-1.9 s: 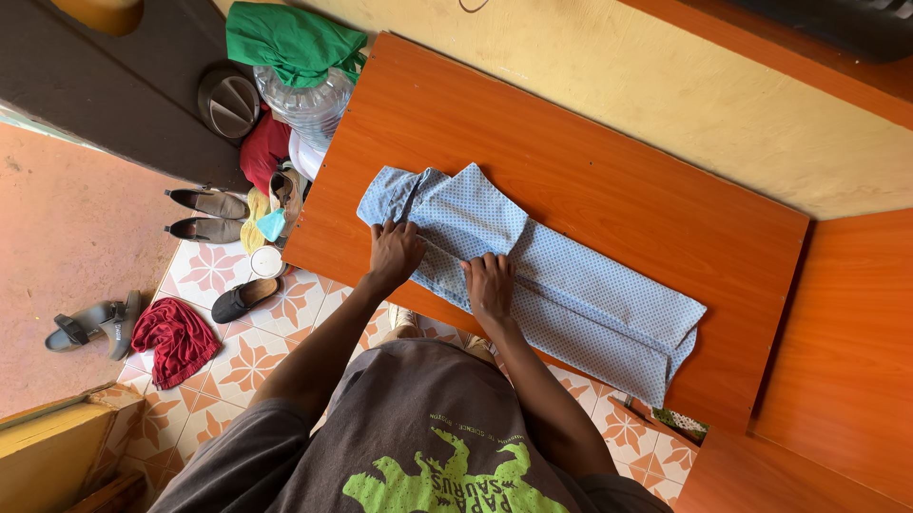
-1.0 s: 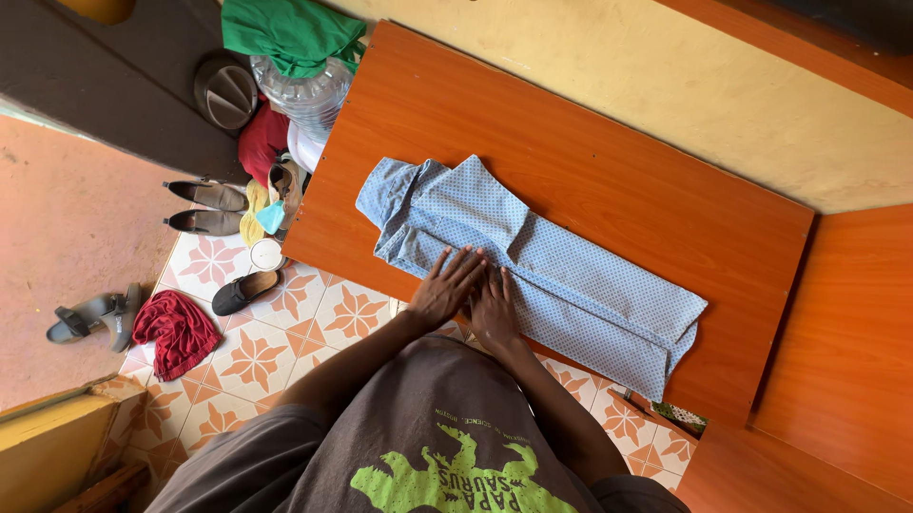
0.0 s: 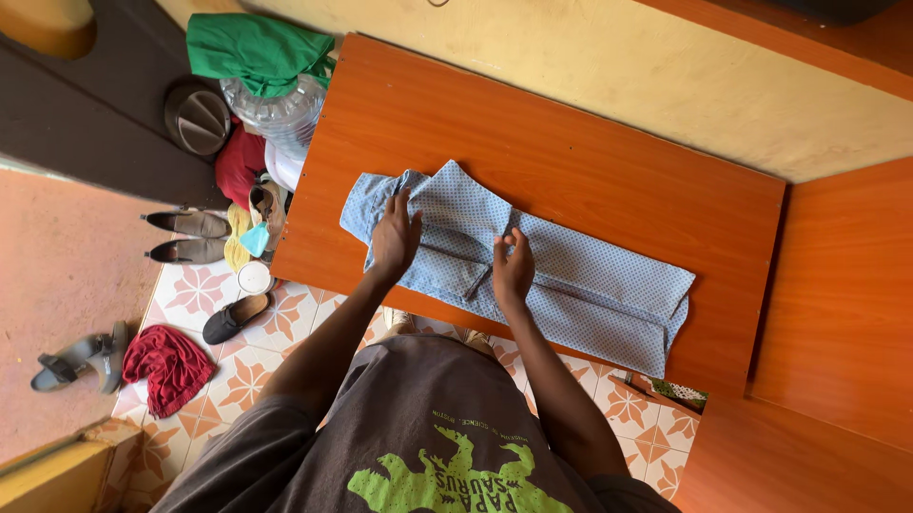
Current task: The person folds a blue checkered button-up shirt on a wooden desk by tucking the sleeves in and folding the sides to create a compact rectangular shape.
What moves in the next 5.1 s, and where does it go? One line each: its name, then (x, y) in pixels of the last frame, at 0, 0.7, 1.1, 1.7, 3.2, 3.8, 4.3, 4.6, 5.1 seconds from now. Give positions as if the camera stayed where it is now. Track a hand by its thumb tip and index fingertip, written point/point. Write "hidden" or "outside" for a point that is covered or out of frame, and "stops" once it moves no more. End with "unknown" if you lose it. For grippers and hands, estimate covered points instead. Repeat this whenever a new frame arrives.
light blue checkered button-up shirt: (519, 268) (517, 265) (517, 269) (516, 271) (519, 265) (513, 261) (500, 263) (512, 263) (508, 268)
left hand: (419, 215)/(407, 193) (417, 217)/(410, 213) (422, 221)/(413, 226) (410, 220)/(403, 226) (451, 224)/(437, 183) (453, 233)/(442, 195) (496, 296)/(500, 253) (506, 299)/(510, 253) (562, 336)/(572, 280)
right hand: (496, 238)/(514, 229) (486, 234)/(494, 248) (473, 234)/(480, 247) (486, 232)/(492, 239) (461, 266)/(479, 232) (478, 264)/(504, 237) (571, 298)/(600, 283) (651, 323)/(690, 327) (650, 312)/(665, 325)

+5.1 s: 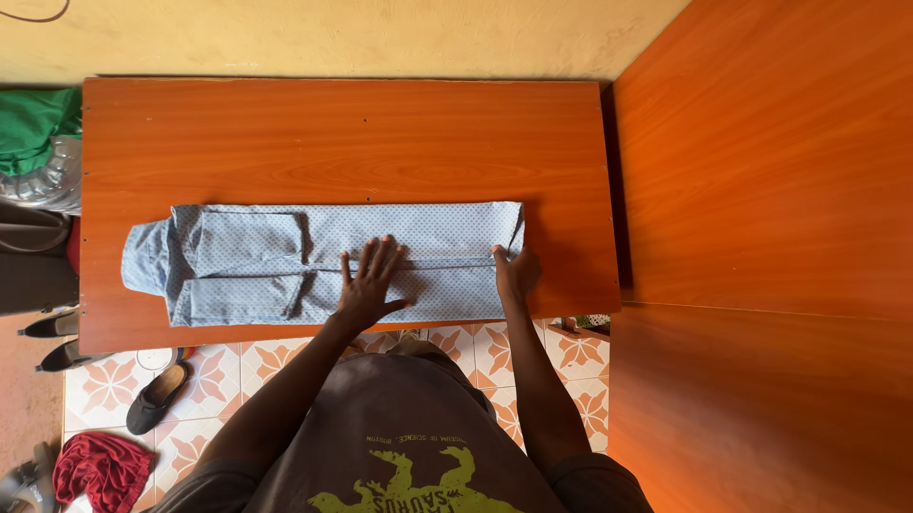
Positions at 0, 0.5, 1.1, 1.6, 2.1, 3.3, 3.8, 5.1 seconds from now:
light blue checkered button-up shirt: (331, 264) (316, 269) (313, 271) (317, 273) (308, 272) (312, 270) (291, 275) (267, 274)
left hand: (412, 306)/(399, 249) (407, 309)/(401, 230) (430, 313)/(414, 232) (435, 315)/(412, 253) (414, 318)/(400, 256) (396, 309)/(400, 223) (405, 274)/(399, 243) (329, 310)/(287, 283)
right hand: (495, 246)/(519, 252) (480, 247)/(494, 251) (462, 238)/(475, 234) (475, 250)/(503, 234) (452, 266)/(469, 244) (469, 246)/(481, 256) (405, 235)/(424, 230) (337, 267)/(340, 245)

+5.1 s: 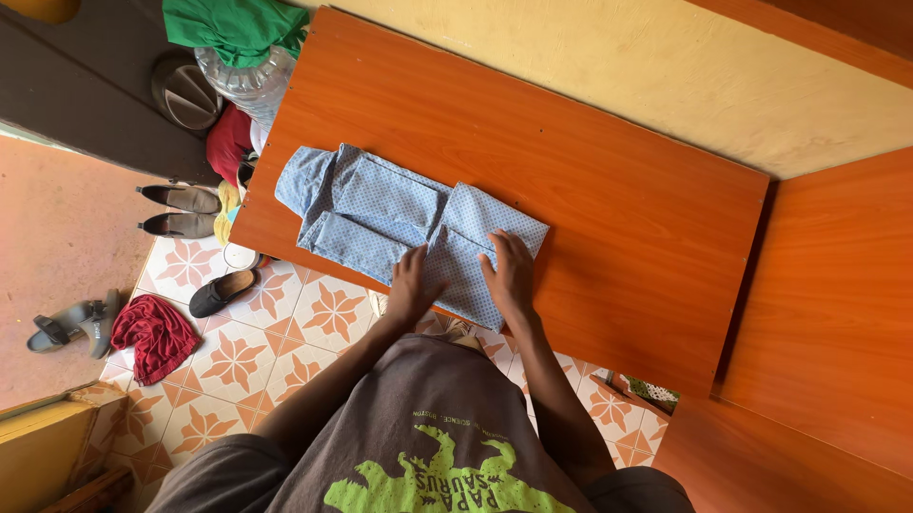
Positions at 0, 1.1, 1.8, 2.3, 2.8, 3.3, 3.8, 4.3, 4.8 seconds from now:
light blue checkered button-up shirt: (414, 231) (459, 193) (459, 190) (459, 188) (456, 182) (456, 189) (459, 188) (452, 201) (439, 246)
left hand: (444, 285)/(421, 246) (413, 230)/(394, 218) (403, 203)/(396, 203) (440, 280)/(425, 239) (439, 241)/(429, 200) (442, 285)/(431, 246) (409, 303)/(424, 269) (407, 288)/(413, 279) (389, 217)/(387, 216)
right hand: (481, 254)/(492, 235) (497, 245)/(515, 240) (500, 220)/(501, 216) (455, 277)/(477, 246) (444, 253)/(455, 221) (449, 298)/(465, 265) (443, 316)/(447, 275) (472, 305)/(475, 304) (516, 229)/(523, 220)

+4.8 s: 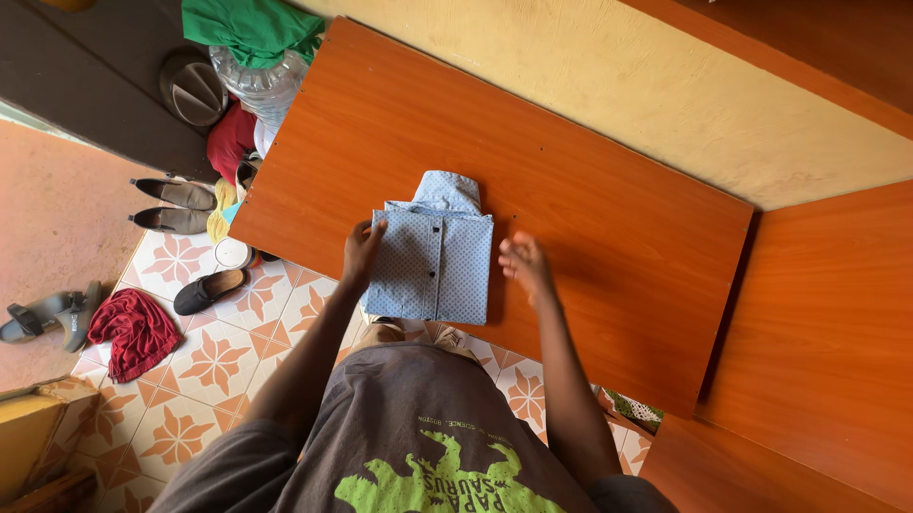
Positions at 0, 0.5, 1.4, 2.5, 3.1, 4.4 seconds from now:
light blue checkered button-up shirt: (432, 256) (438, 252) (445, 241) (442, 229) (440, 230) (489, 249)
left hand: (385, 225)/(382, 224) (394, 266)/(380, 263) (394, 257)/(389, 250) (386, 253)/(386, 248) (420, 272)/(403, 241) (434, 239)/(437, 243)
right hand: (508, 245)/(516, 237) (475, 273)/(481, 276) (482, 255)/(486, 257) (471, 257)/(499, 236) (474, 262)/(509, 249) (427, 311)/(444, 287)

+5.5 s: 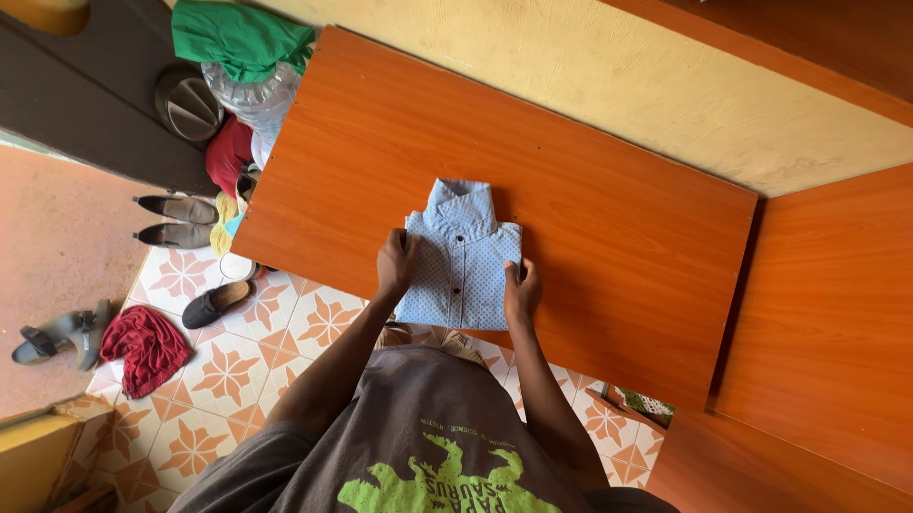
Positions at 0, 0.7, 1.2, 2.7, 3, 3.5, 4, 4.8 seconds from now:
left hand: (418, 236)/(407, 239) (416, 220)/(407, 224) (415, 238)/(407, 244) (437, 283)/(420, 247) (463, 283)/(448, 241) (447, 289)/(427, 250) (453, 233)/(468, 202) (504, 217)/(497, 218)
right hand: (510, 261)/(516, 260) (522, 239)/(525, 244) (507, 254)/(511, 266) (483, 298)/(508, 267) (471, 283)/(497, 251) (479, 222)/(490, 200) (477, 215)/(489, 223) (496, 233)/(503, 232)

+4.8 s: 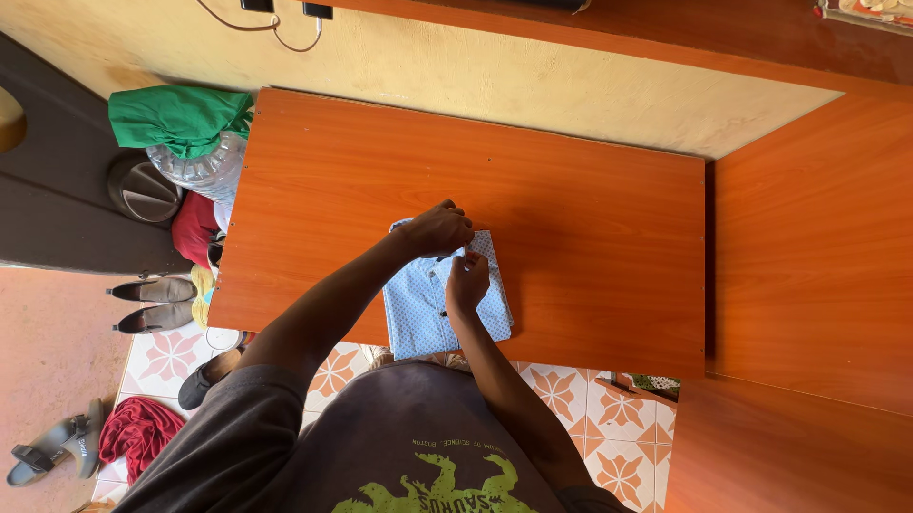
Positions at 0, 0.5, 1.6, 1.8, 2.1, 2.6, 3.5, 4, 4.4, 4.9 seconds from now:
light blue checkered button-up shirt: (447, 291) (442, 292) (436, 295) (433, 298) stops
left hand: (462, 241)/(455, 243) (458, 236)/(460, 237) (419, 227)/(402, 226) (409, 227)/(402, 231) (407, 236)/(412, 237) (400, 260)/(391, 261) (400, 276)/(402, 276) (408, 287)/(415, 290) (397, 277)/(405, 278) (393, 268)/(393, 259)
right hand: (459, 257)/(467, 255) (461, 264)/(460, 257) (452, 241)/(455, 241) (435, 231)/(443, 213) (430, 233)/(426, 234) (420, 238)/(423, 244) (394, 269)/(397, 265) (396, 260)/(399, 261) (404, 273)/(407, 263) (414, 312)/(419, 308)

